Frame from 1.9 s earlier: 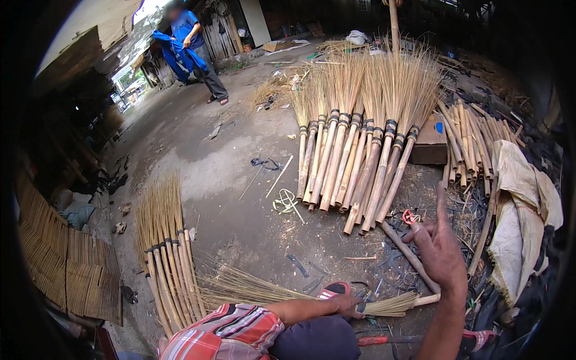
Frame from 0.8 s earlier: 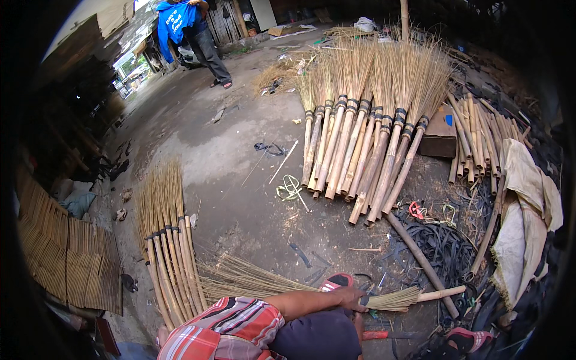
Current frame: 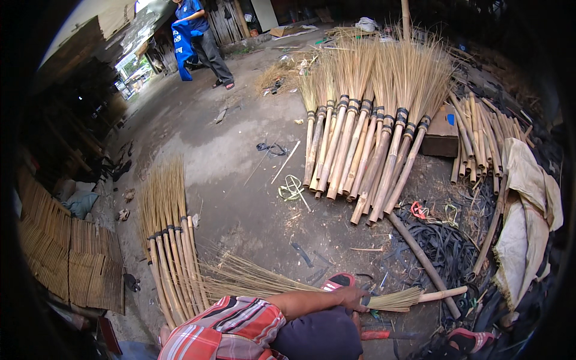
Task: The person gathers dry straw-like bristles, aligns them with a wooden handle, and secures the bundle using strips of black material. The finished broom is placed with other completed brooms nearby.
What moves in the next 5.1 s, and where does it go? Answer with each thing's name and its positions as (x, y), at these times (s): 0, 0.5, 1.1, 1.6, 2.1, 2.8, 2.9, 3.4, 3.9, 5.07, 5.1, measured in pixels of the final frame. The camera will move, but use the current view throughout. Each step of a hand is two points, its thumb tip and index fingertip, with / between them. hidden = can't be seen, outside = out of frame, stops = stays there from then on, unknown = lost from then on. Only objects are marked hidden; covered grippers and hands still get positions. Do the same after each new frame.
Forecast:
straw broom with bamboo handle: (385, 301) (385, 302) (379, 302) (377, 298) (375, 304) (376, 307) (375, 307) (374, 307) (375, 307) (373, 303) (374, 302)
red-handled knife: (390, 335) (390, 335) (390, 335) (390, 335) (390, 336) (415, 337) (396, 335) (397, 334) (405, 337) (392, 332) (394, 332)
right hand: (346, 314)/(348, 314) (346, 311)/(348, 311) (341, 311)/(342, 310) (357, 314)/(355, 320) (375, 328)/(376, 331) (394, 342)/(395, 344) (388, 341)/(391, 343) (379, 339)/(382, 342) (388, 345)/(392, 345) (382, 340)/(388, 339) (382, 340)/(387, 339)

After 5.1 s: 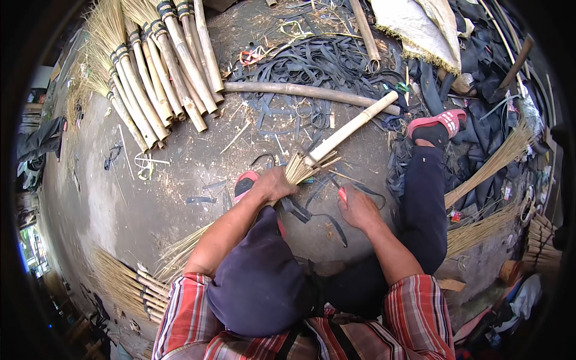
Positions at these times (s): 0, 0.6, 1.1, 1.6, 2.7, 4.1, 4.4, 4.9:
straw broom with bamboo handle: (295, 172) (294, 171) (294, 172) (294, 172) (298, 175) (284, 179) stops
red-handled knife: (338, 187) (338, 185) (345, 178) (347, 172) (331, 185) (368, 161) stops
left hand: (293, 189)/(287, 179) (291, 187)/(282, 176) (293, 190)/(279, 179) (293, 189)/(280, 176) (298, 192)/(287, 178) (294, 188)/(284, 179) (289, 181)/(286, 180) (296, 189)/(277, 187)
right hand: (340, 198)/(346, 190) (341, 198)/(345, 188) (346, 187)/(351, 180) (344, 184)/(350, 177) (336, 192)/(341, 186) (297, 178)/(283, 163) (310, 187)/(293, 157) (298, 180)/(277, 161)

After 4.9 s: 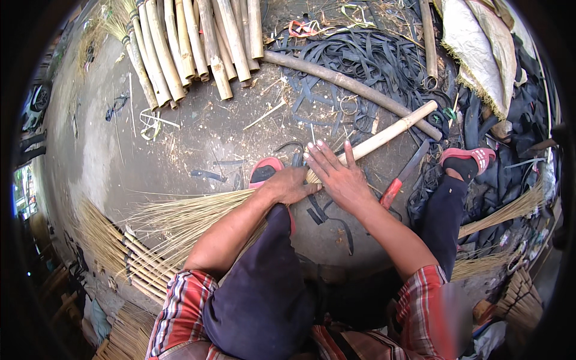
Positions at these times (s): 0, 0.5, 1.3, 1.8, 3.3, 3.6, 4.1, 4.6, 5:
straw broom with bamboo handle: (311, 176) (310, 179) (308, 183) (308, 177) (310, 175) (309, 177) (308, 168) (301, 164) (309, 169)
left hand: (321, 190)/(298, 180) (311, 198)/(298, 177) (285, 176)/(277, 171) (307, 195)/(293, 182) (310, 187)/(298, 166) (304, 190)/(294, 173) (304, 186)/(298, 171) (297, 184)/(294, 173) (301, 189)/(297, 178)
right hand: (326, 181)/(309, 156) (320, 170)/(320, 166) (321, 174)/(322, 170) (319, 171)/(321, 168) (315, 169)/(316, 165) (316, 168)/(317, 164) (345, 157)/(355, 131) (334, 170)/(338, 167) (333, 168)/(332, 168)

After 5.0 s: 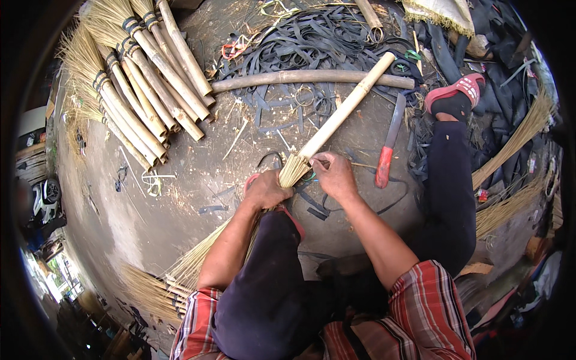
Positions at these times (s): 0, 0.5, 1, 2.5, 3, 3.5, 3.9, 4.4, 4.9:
left hand: (291, 193)/(286, 184) (292, 192)/(285, 182) (297, 192)/(283, 180) (304, 194)/(284, 185) (299, 189)/(285, 181) (297, 185)/(281, 175) (292, 188)/(280, 177) (287, 186)/(278, 178) (296, 188)/(288, 181)
right hand: (312, 163)/(313, 163) (309, 157)/(310, 149) (308, 153)/(310, 132) (299, 177)/(277, 161) (297, 167)/(297, 165) (296, 165)/(295, 162) (292, 165)/(293, 162) (408, 159)/(416, 158) (365, 157)/(361, 150)

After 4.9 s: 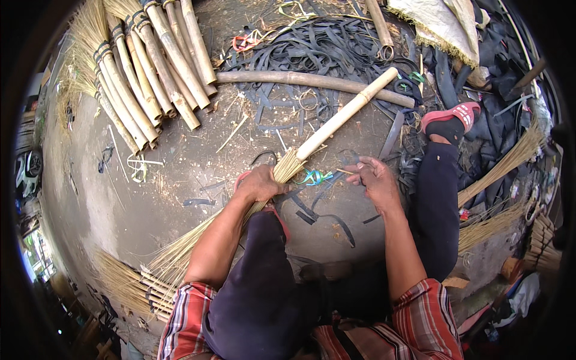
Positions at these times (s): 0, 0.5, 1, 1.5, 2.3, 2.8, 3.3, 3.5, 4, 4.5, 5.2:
black rubber strip: (353, 171) (317, 164) (305, 158) (305, 154) (324, 172) (314, 161) (295, 160) (284, 164) (283, 162) (296, 183) (290, 173)
left hand: (289, 190)/(280, 182) (291, 191)/(287, 185) (288, 190)/(280, 191) (283, 183)/(269, 173) (278, 186)/(273, 178) (281, 188)/(279, 187) (280, 180)/(270, 171) (281, 180)/(267, 170) (278, 179)/(261, 154) (283, 183)/(277, 171) (290, 185)/(281, 170)
right hand: (361, 167)/(357, 160) (319, 172)/(319, 161) (277, 155)/(284, 156) (277, 155)/(280, 154) (324, 159)/(316, 164) (314, 166)/(307, 165) (298, 165)/(295, 165) (287, 167)/(290, 175) (285, 163)/(290, 174) (315, 204)/(315, 206) (309, 179)/(317, 178)

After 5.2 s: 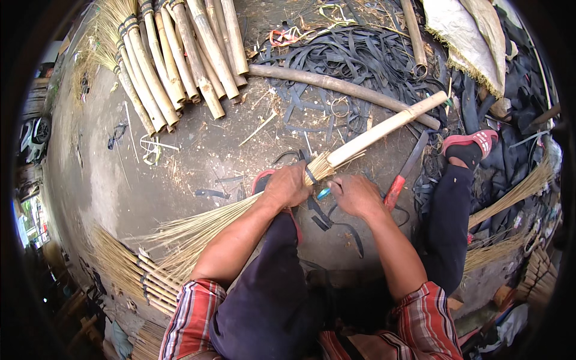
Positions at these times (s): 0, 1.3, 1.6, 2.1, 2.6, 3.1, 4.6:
straw broom with bamboo handle: (314, 171) (320, 187) (315, 180) (316, 178) (311, 172) (320, 178) (330, 192)
black rubber strip: (312, 177) (317, 192) (313, 186) (318, 189) (311, 177) (320, 180) (325, 199)
left hand: (311, 189)/(303, 173) (319, 204)/(319, 207) (314, 200)/(308, 186) (307, 202)/(301, 195) (308, 192)/(291, 175) (314, 203)/(307, 193) (317, 200)/(326, 203)
right hand: (332, 186)/(338, 186) (322, 198)/(313, 194) (318, 189)/(312, 187) (325, 200)/(322, 201) (313, 185)/(313, 186) (322, 184)/(316, 180) (335, 195)/(333, 195)

